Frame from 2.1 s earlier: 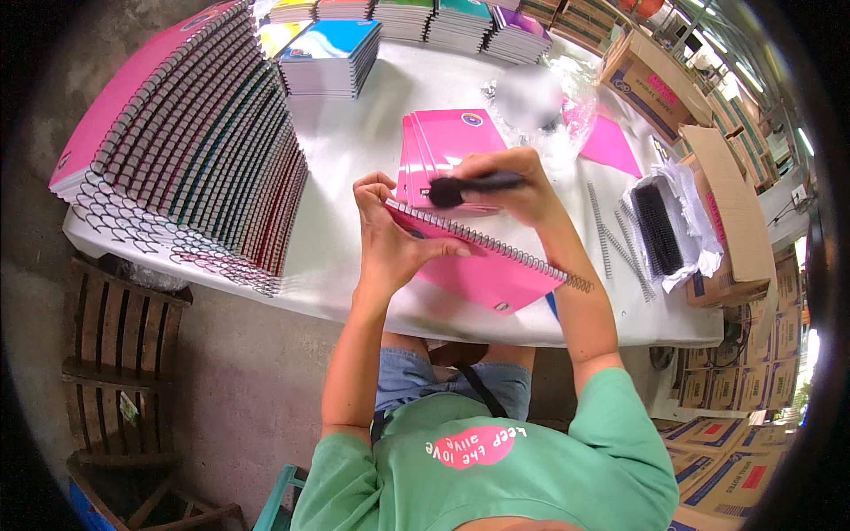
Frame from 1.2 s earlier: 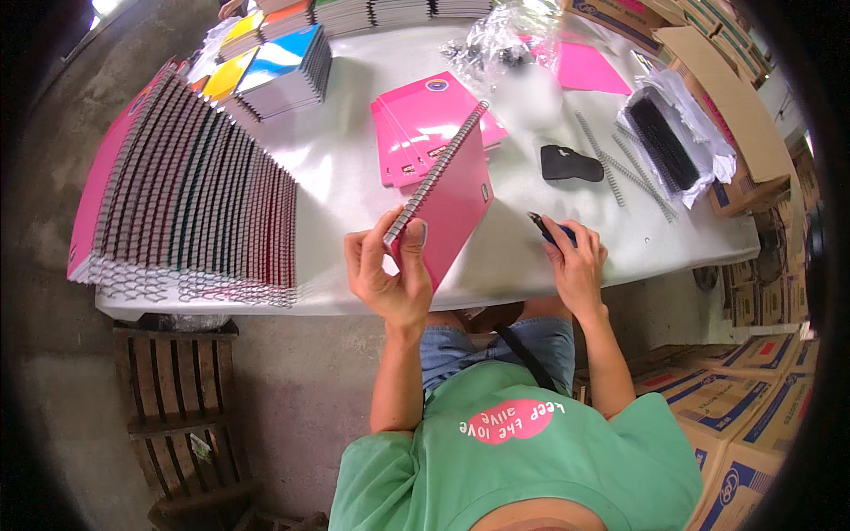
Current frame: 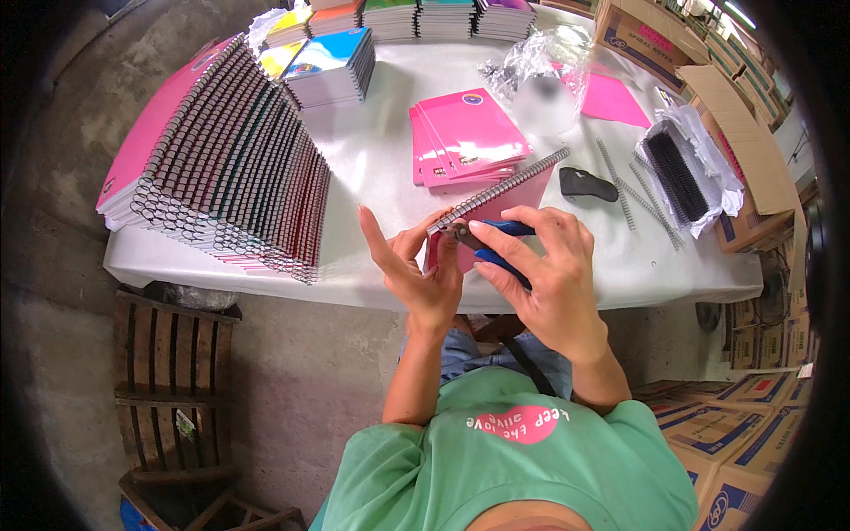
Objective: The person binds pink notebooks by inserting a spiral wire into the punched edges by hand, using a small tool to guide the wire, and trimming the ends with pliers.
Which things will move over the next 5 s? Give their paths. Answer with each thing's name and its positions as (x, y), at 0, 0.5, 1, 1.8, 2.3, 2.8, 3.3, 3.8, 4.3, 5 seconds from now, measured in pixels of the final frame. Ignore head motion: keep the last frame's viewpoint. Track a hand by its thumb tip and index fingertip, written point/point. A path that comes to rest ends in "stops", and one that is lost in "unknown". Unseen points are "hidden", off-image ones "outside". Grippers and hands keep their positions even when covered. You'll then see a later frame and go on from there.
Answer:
pink spiral notebook: (502, 206) (485, 190) (475, 202) (137, 51) (169, 120) (148, 121) stops
pink spiral notebook: (474, 129) (474, 129) (474, 129) (474, 129) (474, 129) (474, 129) (493, 115) (494, 199) (473, 233) (465, 227)
blue-handled pliers: (489, 242) (501, 285) (564, 239) (570, 243) stops
black spiral wire: (502, 189) (493, 181) (470, 152) hidden hidden hidden hidden hidden hidden hidden
black spiral wire: (616, 183) (616, 183) (616, 183) (616, 183) (616, 183) (616, 183) (616, 183) (616, 183) (605, 122) (556, 238)
left hand: (449, 225)/(361, 208) (455, 235)/(412, 236) (373, 210)/(307, 201) unknown
right hand: (486, 271)/(482, 226) (516, 272)/(490, 276) (558, 251)/(562, 224) outside (234, 34)/(231, 38) (363, 44)/(372, 34) (522, 129)/(531, 117) (601, 151)/(602, 137) (587, 121)/(582, 99) (558, 244)/(546, 227)

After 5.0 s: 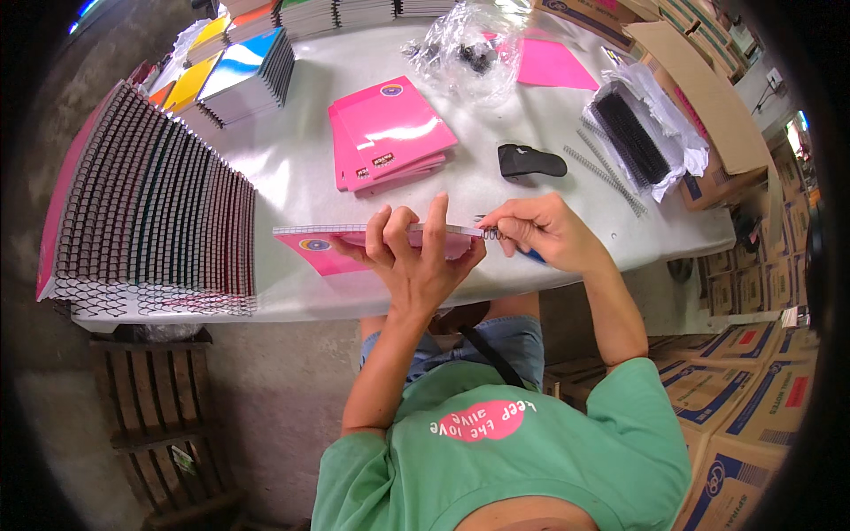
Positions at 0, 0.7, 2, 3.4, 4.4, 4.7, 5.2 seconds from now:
pink spiral notebook: (379, 247) (380, 251) (362, 264) (388, 263) (357, 192) (358, 189) (336, 207)
black wire-guiding pad: (530, 162) (526, 160) (503, 264) (318, 224) (529, 144) stops
blue-handled pliers: (521, 247) (521, 247) hidden hidden (395, 268) (375, 270) (430, 262)
black spiral wire: (494, 234) (509, 248) (438, 258) (407, 238) (365, 186) (364, 184) (325, 185)
left hand: (476, 232)/(443, 198) (447, 253)/(406, 234) (464, 265)/(394, 215) (391, 256)/(302, 233) (344, 239)/(321, 226) (353, 247)/(326, 225) (297, 246)/(242, 241)
right hand: (496, 242)/(481, 224) (546, 171)/(526, 152) (486, 231)/(468, 225) (372, 210)/(342, 204) (413, 295)/(393, 256) (390, 299)/(370, 260) (439, 281)/(429, 247)

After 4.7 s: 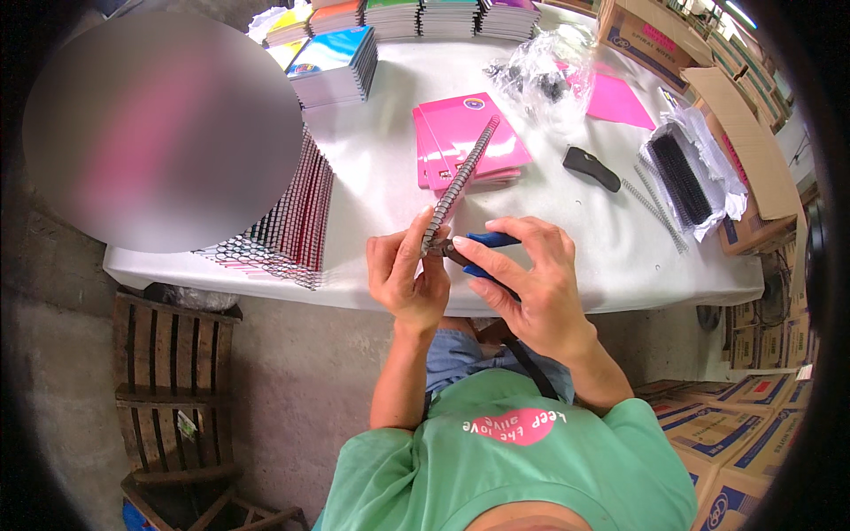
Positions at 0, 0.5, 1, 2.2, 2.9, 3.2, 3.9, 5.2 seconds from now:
pink spiral notebook: (461, 182) (439, 194) (463, 190) (139, 143) (140, 126) stops
pink spiral notebook: (471, 133) (471, 133) (471, 133) (471, 133) (471, 133) (471, 133) (499, 136) (460, 242)
blue-handled pliers: (473, 254) (505, 261) (569, 249) stops
black spiral wire: (460, 181) (428, 174) (448, 144) (216, 96) (203, 108) (203, 108) hidden hidden
black spiral wire: (649, 207) (649, 207) (649, 207) (649, 207) (649, 207) (649, 207) (649, 207) (593, 219)
left hand: (439, 236)/(425, 209) (392, 225)/(339, 209) (308, 252)/(261, 214) (88, 224)/(94, 187) (84, 224)/(88, 199) (246, 320)/(220, 277) (490, 179)/(457, 130) (540, 243)/(510, 221)
right hand: (475, 285)/(465, 246) (509, 282)/(503, 249) (548, 166)/(553, 116) (171, 3)/(171, 10) (242, 5)/(243, 11) (448, 77)/(458, 64) (526, 145)/(525, 124) (583, 224)/(572, 199)

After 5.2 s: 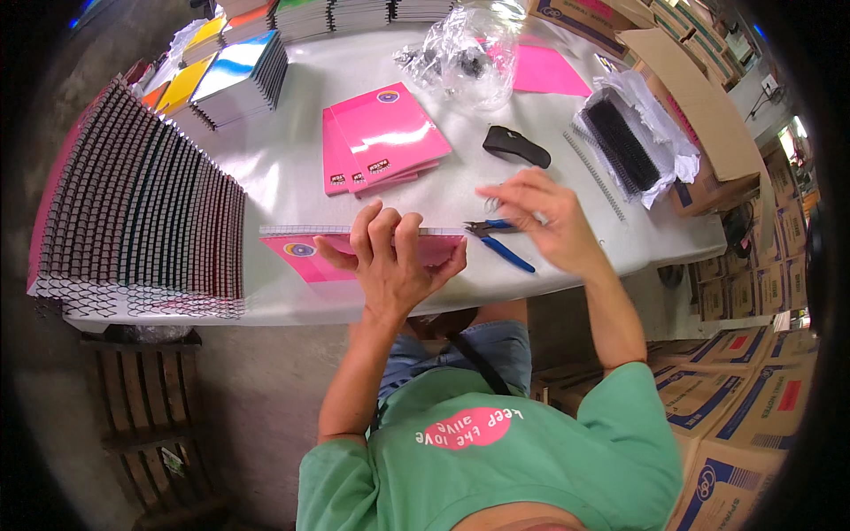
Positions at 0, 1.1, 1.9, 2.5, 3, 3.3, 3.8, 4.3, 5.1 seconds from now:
pink spiral notebook: (365, 252) (370, 249) (369, 246) (384, 247) (377, 243) (383, 237) (382, 245) (351, 187) (364, 187)
black wire-guiding pad: (515, 146) (506, 144) (531, 204) (442, 183) (400, 211) (328, 189) (329, 184) (524, 155) (524, 155)
blue-handled pliers: (497, 238) (497, 238) (497, 238) (497, 238) (497, 238) (497, 238) (497, 238) (504, 236) (382, 305)
black spiral wire: (511, 208) (502, 250) (507, 245) (459, 231) (432, 232) (391, 211) (385, 221) (351, 181) (364, 179)
left hand: (458, 239)/(417, 221) (437, 250)/(391, 210) (439, 238)/(386, 235) (411, 241)/(344, 211) (388, 235)/(321, 214) (382, 230)/(285, 200) (361, 225)/(291, 213) (332, 225)/(311, 214) (346, 250)/(324, 228)
right hand: (502, 214)/(485, 188) (518, 168)/(503, 150) (478, 211)/(475, 209) (432, 208)/(415, 191) (399, 194)/(373, 189) (381, 192)/(354, 178) (388, 172)/(357, 158) (500, 251)/(513, 213) (394, 314)/(372, 281)

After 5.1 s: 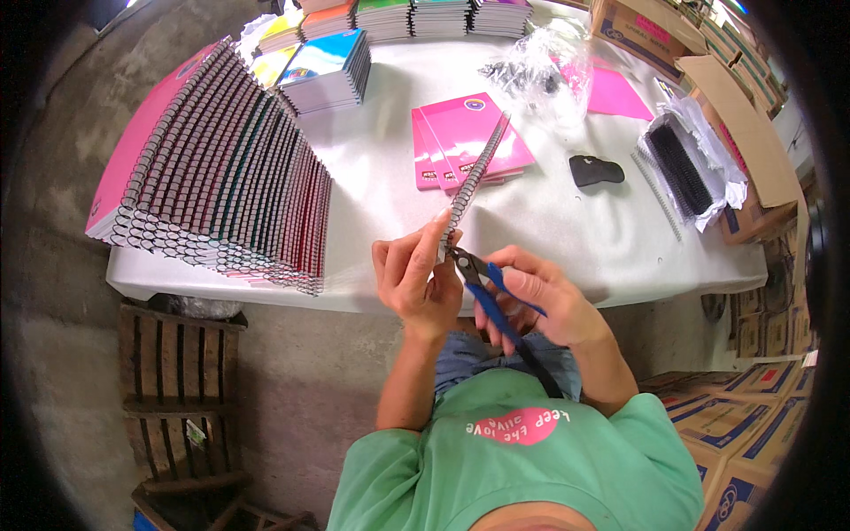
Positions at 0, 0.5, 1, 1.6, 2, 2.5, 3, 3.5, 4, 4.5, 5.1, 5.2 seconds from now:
pink spiral notebook: (475, 179) (405, 178) (97, 115) (146, 137) (143, 126) stops
pink spiral notebook: (474, 137) (474, 137) (474, 137) (474, 137) (474, 137) (493, 137) (486, 211) (461, 238) (456, 248) stops
blue-handled pliers: (486, 285) (556, 226) stops
black spiral wire: (477, 173) (400, 119) hidden hidden hidden hidden hidden hidden hidden hidden hidden hidden
black spiral wire: (657, 194) (657, 194) (657, 194) (657, 194) (657, 194) (657, 194) (657, 194) (657, 188) (635, 205) (589, 240) (559, 240) (550, 243)
left hand: (449, 237)/(438, 211) (265, 239)/(204, 208) unknown
right hand: (496, 295)/(473, 266) (548, 240)/(549, 205) outside (201, 31)/(205, 39) (440, 74)/(450, 60) (513, 143)/(528, 127) (554, 198)/(546, 165) (639, 171)/(640, 150) (568, 266)/(564, 225) (561, 238)/(552, 219) (562, 234)/(551, 212) (559, 242)/(547, 233)

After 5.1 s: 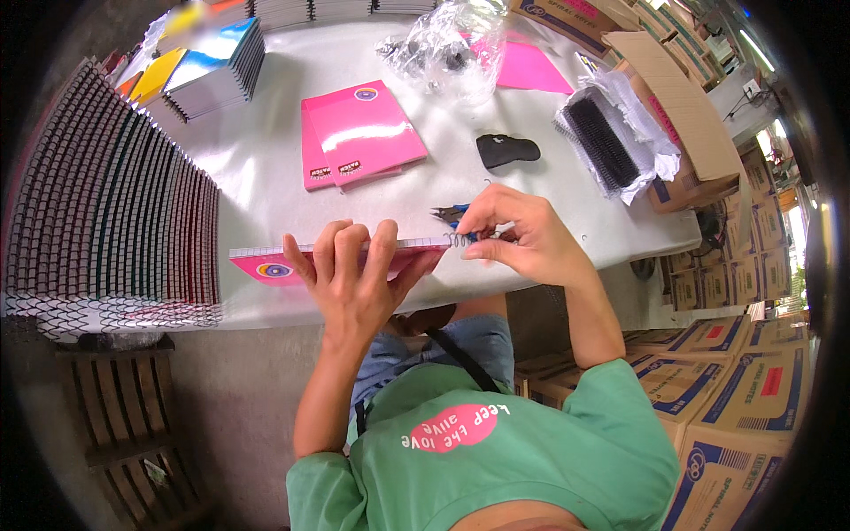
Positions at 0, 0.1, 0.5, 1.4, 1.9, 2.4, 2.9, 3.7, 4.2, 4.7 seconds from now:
pink spiral notebook: (341, 262) (341, 261) (335, 263) (312, 248) (329, 245) (368, 240) (352, 234) (353, 237) (370, 196) (370, 192)
black wire-guiding pad: (506, 150) (506, 150) (499, 148) (462, 239) (432, 244) (355, 195) (355, 147) (361, 119) (490, 135) (490, 135)
blue-handled pliers: (454, 216) (454, 216) (454, 216) (454, 216) (454, 216) (454, 216) (454, 216) (454, 216) (469, 226) (404, 267)
black spiral wire: (467, 239) (457, 241) (498, 267) (473, 274) (485, 263) (427, 225) (385, 211) (343, 215) (362, 188) (359, 186)
left hand: (422, 253)/(391, 229) (422, 251)/(389, 229) (417, 272)/(384, 253) (390, 257)/(360, 250) (421, 256)/(362, 189) (370, 237)/(303, 222) (361, 227)/(280, 199) (304, 205)/(262, 203) (327, 229)/(304, 223) (347, 248)/(327, 224)
right hand: (471, 232)/(456, 207) (468, 240)/(453, 230) (522, 160)/(506, 139) (434, 252)/(410, 241) (429, 218)/(403, 204) (397, 183)/(370, 173) (375, 170)/(344, 160) (420, 131)/(393, 114) (473, 245)/(479, 204) (401, 301)/(384, 254)

